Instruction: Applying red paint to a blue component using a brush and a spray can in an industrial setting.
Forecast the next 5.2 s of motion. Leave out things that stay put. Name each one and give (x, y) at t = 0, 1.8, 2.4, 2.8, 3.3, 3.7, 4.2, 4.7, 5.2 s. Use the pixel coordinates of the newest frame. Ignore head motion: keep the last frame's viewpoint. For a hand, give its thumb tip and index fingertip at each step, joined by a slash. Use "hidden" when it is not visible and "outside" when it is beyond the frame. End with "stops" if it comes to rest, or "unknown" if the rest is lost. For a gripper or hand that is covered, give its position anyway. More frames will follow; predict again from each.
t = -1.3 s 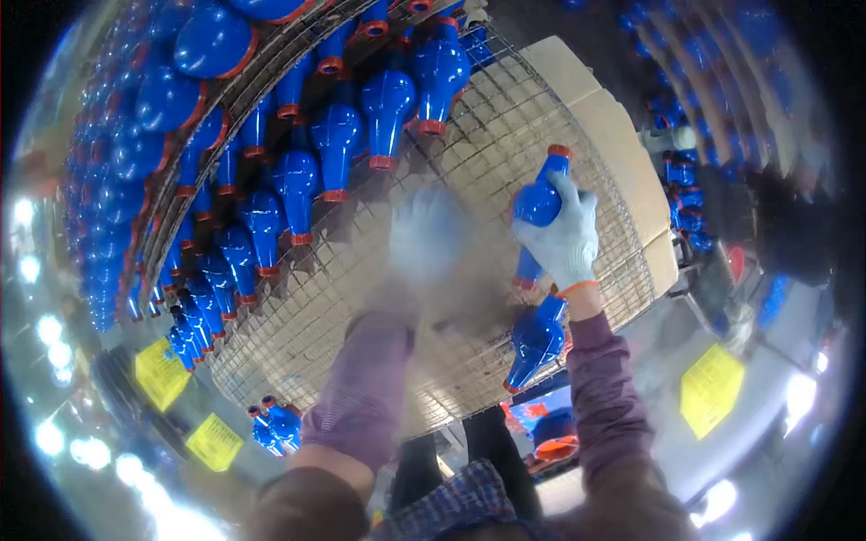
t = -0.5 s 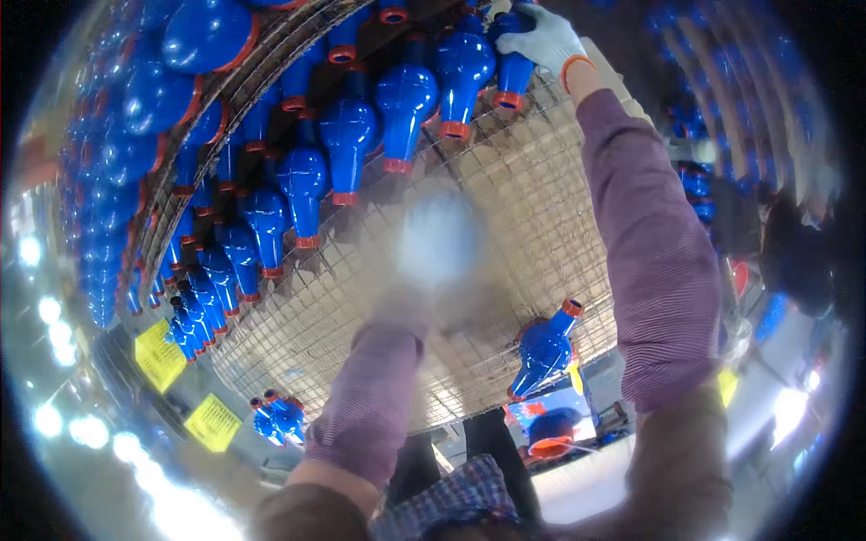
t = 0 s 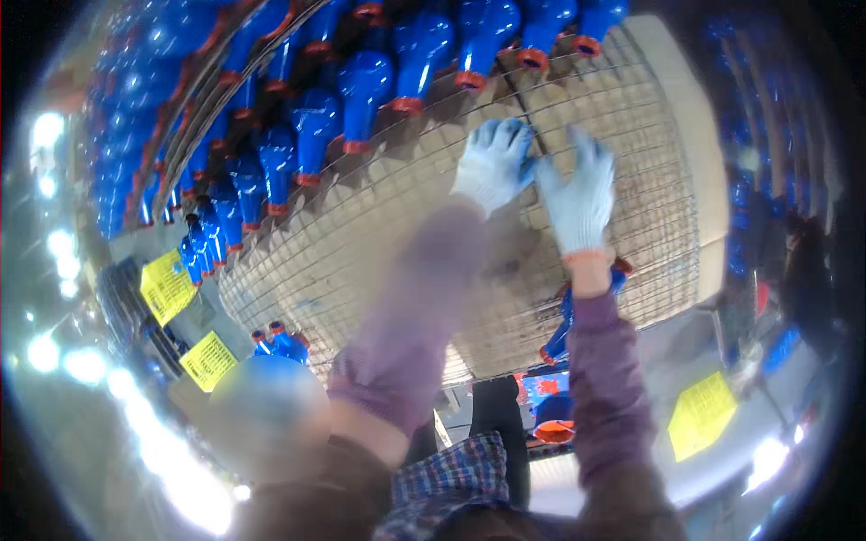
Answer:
blue valve housing with red ends: (262, 348) (214, 295) (208, 305) stops
blue valve housing with red ends: (287, 348) (287, 348) (259, 334) (231, 287) (231, 294) (227, 308) stops
left hand: (532, 161)/(530, 130) (235, 293)/(209, 274) (290, 341)/(264, 311) (252, 284)/(228, 258) (250, 296)/(225, 270) (414, 350)/(406, 322) (444, 328)/(450, 291) (432, 331)/(446, 293) (350, 444)/(352, 416)
right hand: (545, 163)/(573, 131) (383, 397)/(377, 380) (396, 403)/(393, 386) (391, 406)/(390, 391) (484, 377)/(491, 357) (525, 376)/(540, 361) (455, 417)/(459, 406) (441, 469)/(458, 458) (405, 509)/(425, 498)

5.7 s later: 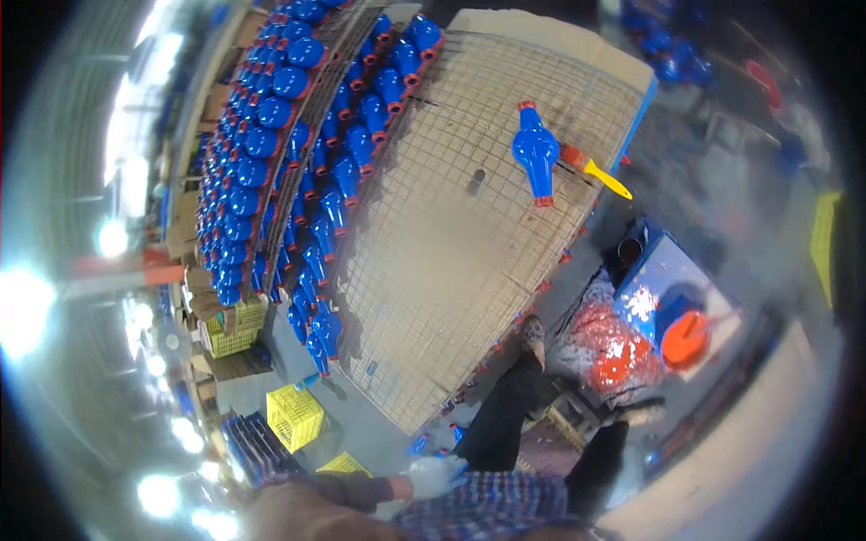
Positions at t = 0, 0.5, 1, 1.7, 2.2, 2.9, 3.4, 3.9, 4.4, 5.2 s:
cardboard sheet with wire mesh: (737, 446) (737, 446) (737, 446) (737, 446) (688, 489) (702, 484) (705, 488) (703, 502) (722, 469) (722, 469)
blue valve housing with wide opening: hidden hidden hidden hidden hidden (693, 432) (693, 432) (693, 432) (674, 460) (686, 445)
left hand: (465, 481)/(459, 471) (427, 504)/(423, 505) (571, 436)/(579, 426) (605, 410)/(614, 407) (577, 417)/(579, 415) (588, 417)/(594, 410) (579, 410)/(581, 404) (578, 408)/(581, 404) (579, 412)/(582, 407) (589, 419)/(589, 412)
right hand: (561, 477)/(572, 455) outside/(530, 540) (533, 496)/(533, 493) (605, 426)/(613, 421) (684, 443)/(688, 437) (685, 466)/(690, 459) (709, 448)/(712, 444) (693, 484)/(696, 480) (675, 462)/(678, 458) (677, 450)/(680, 450)

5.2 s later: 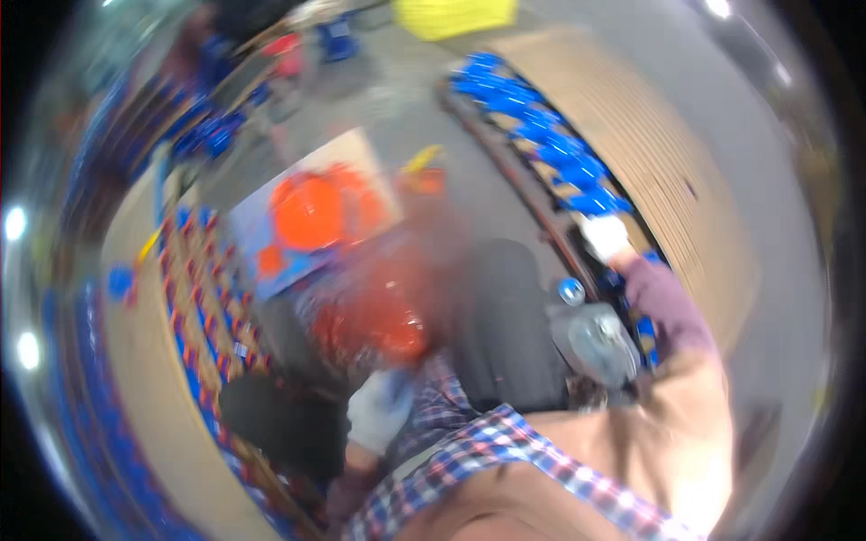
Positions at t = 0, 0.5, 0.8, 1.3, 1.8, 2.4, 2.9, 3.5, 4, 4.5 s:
blue valve housing with wide opening: (595, 225) (574, 174) (468, 275) (450, 317) (260, 316) (236, 401) (271, 376) (305, 373) (271, 375) hidden
yellow-handled paintbrush: (146, 249) (146, 249) (146, 249) (146, 249) (146, 249) (146, 249) (146, 249) (152, 245) (128, 202) (93, 331)
left hand: (407, 383)/(398, 378) (374, 396)/(361, 382) (373, 375)/(353, 333) (335, 377)/(364, 373) (189, 380)/(202, 340) (220, 390)/(249, 398) (231, 396)/(231, 366) (247, 435)/(241, 397) (233, 448)/(215, 425) unknown
right hand: (587, 237)/(590, 232) (621, 166)/(630, 146) (530, 265)/(513, 215) (321, 309)/(312, 291) (383, 214)/(384, 214) (408, 213)/(407, 206) (321, 216)/(319, 211) (178, 198)/(182, 203) (146, 158)/(152, 162) (97, 313)/(96, 307)

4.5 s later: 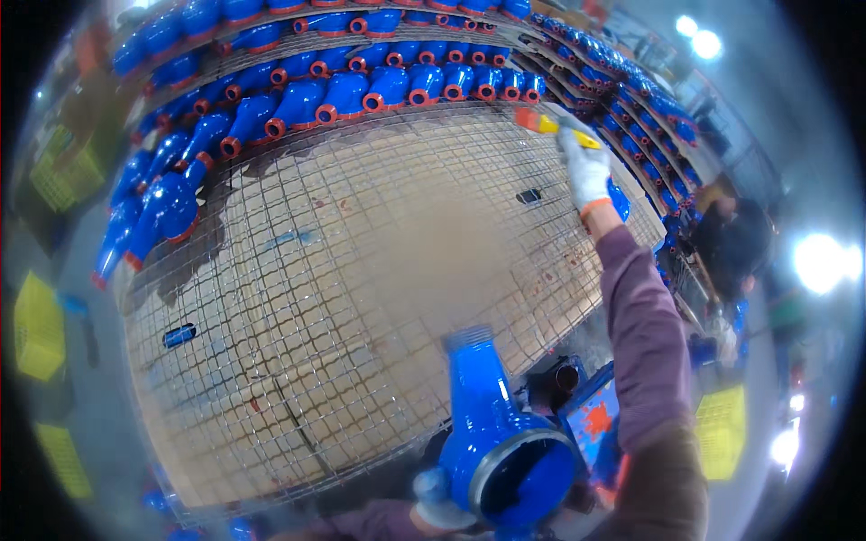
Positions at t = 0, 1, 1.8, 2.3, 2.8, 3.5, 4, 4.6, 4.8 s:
blue valve housing with wide opening: hidden hidden (516, 448) (573, 454) (576, 450) (555, 462) (557, 470) outside outside
yellow-handled paintbrush: (555, 127) (461, 94) (650, 210) (681, 477) (638, 530) (651, 485) (645, 518) outside outside
right hand: (559, 132)/(558, 126) (462, 92)/(462, 88) (667, 229)/(661, 210) (681, 488)/(675, 482) (634, 531)/(631, 526) (629, 468)/(631, 469) (635, 506)/(629, 503) (633, 540)/(632, 529) (625, 525)/(620, 517)

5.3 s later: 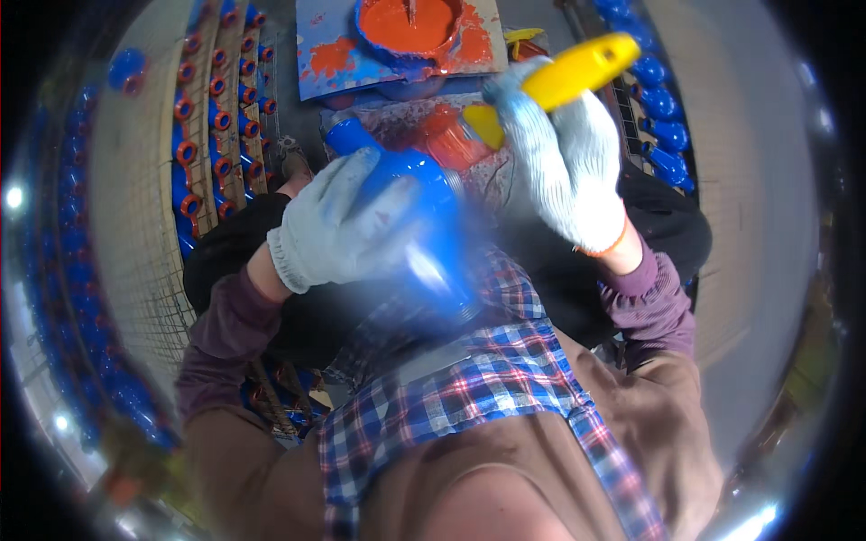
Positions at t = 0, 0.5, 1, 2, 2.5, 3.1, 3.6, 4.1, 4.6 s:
blue valve housing with wide opening: (413, 210) (397, 172) (396, 161) (424, 209) (402, 151) (406, 146) (413, 173) (406, 206) (380, 181)
yellow-handled paintbrush: (514, 105) (524, 188) (541, 202) (511, 75) (526, 186) (531, 8) (489, 52) (555, 109) (535, 100)
left hand: (398, 237)/(431, 227) (398, 179)/(375, 150) (409, 163)/(405, 128) (412, 236)/(442, 236) (370, 143)/(386, 124) (415, 185)/(386, 113) (379, 203)/(392, 128) (369, 191)/(392, 180) (394, 207)/(443, 200)
right hand: (501, 125)/(495, 86) (509, 207)/(507, 179) (540, 221)/(532, 198) (500, 78)/(498, 52) (508, 204)/(505, 174) outside (476, 50)/(490, 44) (547, 120)/(542, 96) (543, 114)/(546, 87)

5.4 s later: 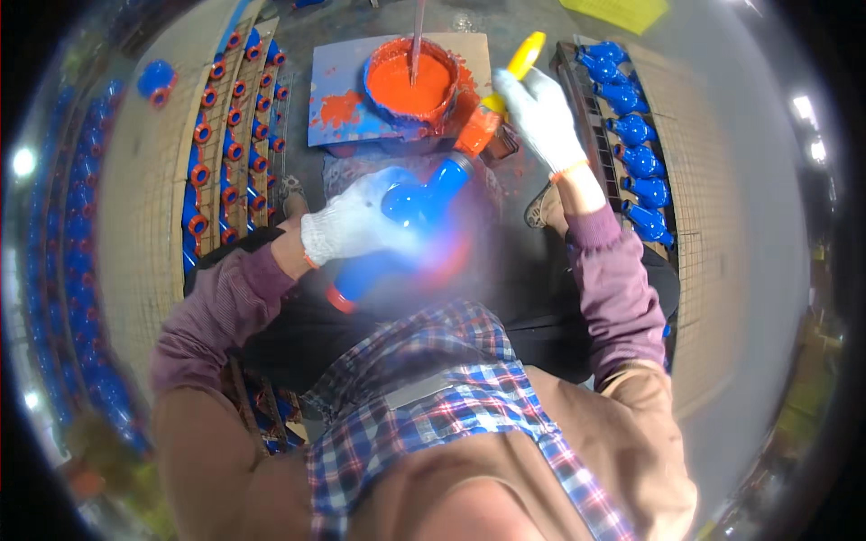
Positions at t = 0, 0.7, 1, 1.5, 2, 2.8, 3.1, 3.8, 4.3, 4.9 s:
blue valve housing with wide opening: (413, 223) (400, 239) (405, 245) (373, 219) (416, 242) (396, 248) (398, 267) (376, 240) (393, 264) (390, 231)
yellow-handled paintbrush: (498, 97) (502, 156) (533, 174) (519, 150) (541, 114) (498, 191) (516, 191) (515, 187) (529, 178) (587, 208)
left hand: (412, 255)/(418, 191) (408, 265)/(406, 204) (362, 213)/(400, 210) (381, 205)/(447, 219) (413, 281)/(414, 199) (407, 273)/(404, 212) (369, 221)/(400, 223) (368, 236)/(421, 230) (339, 217)/(405, 219) (401, 291)/(370, 163)
right hand: (501, 78)/(505, 89) (489, 159)/(496, 146) (536, 183)/(540, 164) (537, 166)/(536, 140) (544, 106)/(546, 104) (485, 195)/(496, 177) (510, 197)/(512, 178) (519, 204)/(525, 185) (523, 201)/(524, 163) (594, 222)/(605, 203)

